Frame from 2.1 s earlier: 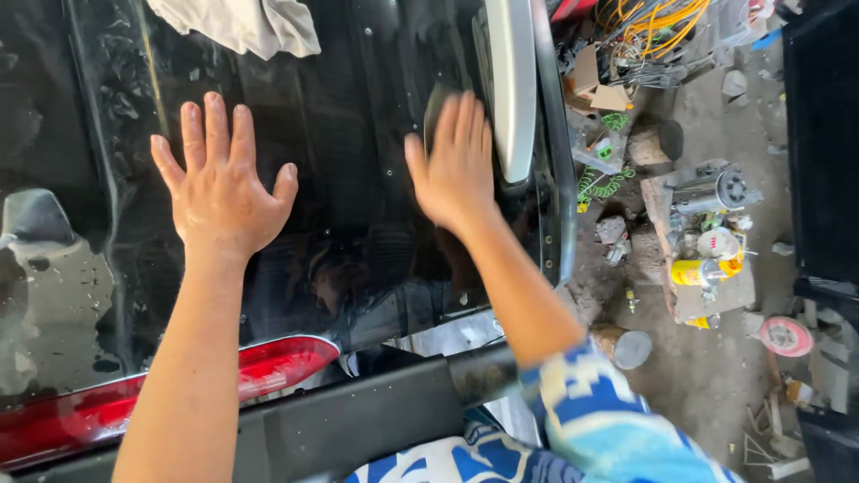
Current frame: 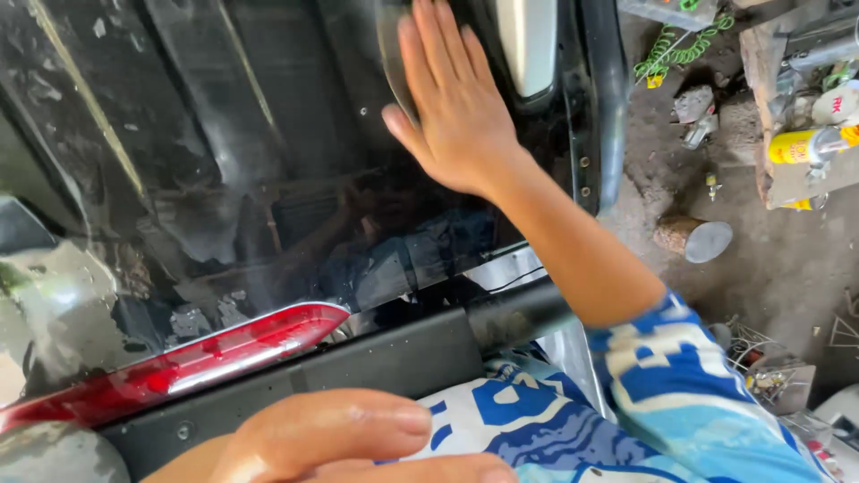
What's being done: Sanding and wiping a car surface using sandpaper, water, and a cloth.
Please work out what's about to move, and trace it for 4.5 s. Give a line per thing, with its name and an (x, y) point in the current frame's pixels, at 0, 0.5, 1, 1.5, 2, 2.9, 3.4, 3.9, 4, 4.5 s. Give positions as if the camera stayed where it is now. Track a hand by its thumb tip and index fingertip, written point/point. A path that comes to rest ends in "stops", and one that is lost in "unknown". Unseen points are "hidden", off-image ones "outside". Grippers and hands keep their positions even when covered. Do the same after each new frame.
dark gray sandpaper piece: (411, 54) outside outside outside (410, 97) (527, 148) (519, 145) (445, 139) (433, 98) (463, 177)
left hand: (405, 476)/(431, 441) (318, 198)/(258, 176) (225, 122)/(180, 75) (216, 121)/(158, 64) (213, 116)/(150, 72) (226, 124)/(149, 47) (228, 124)/(150, 47) (231, 128)/(155, 50) (233, 129)/(158, 51) (235, 131)/(162, 55)

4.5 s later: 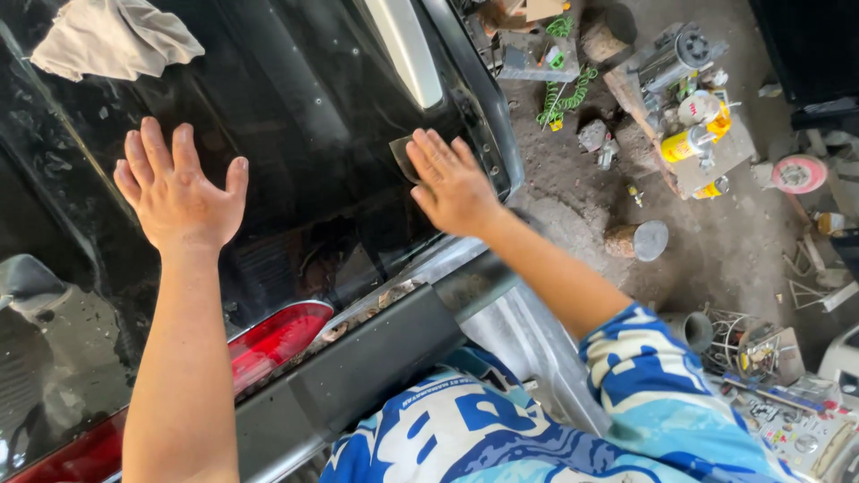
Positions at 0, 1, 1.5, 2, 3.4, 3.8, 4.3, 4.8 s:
dark gray sandpaper piece: (411, 157) (442, 112) (440, 119) (423, 157) (443, 131) (432, 126) (387, 181) (361, 232)
left hand: (241, 168)/(184, 130) (240, 162)/(183, 126) (237, 157)/(181, 121) (237, 163)/(181, 127) (246, 175)/(190, 140) (258, 180)/(196, 145) (257, 184)/(201, 148) (266, 194)/(210, 158)
right hand: (420, 185)/(416, 140) (419, 154)/(444, 102) (414, 162)/(446, 112) (409, 185)/(440, 135) (421, 171)/(454, 122) (410, 166)/(432, 117) (380, 217)/(409, 163) (372, 253)/(398, 199)

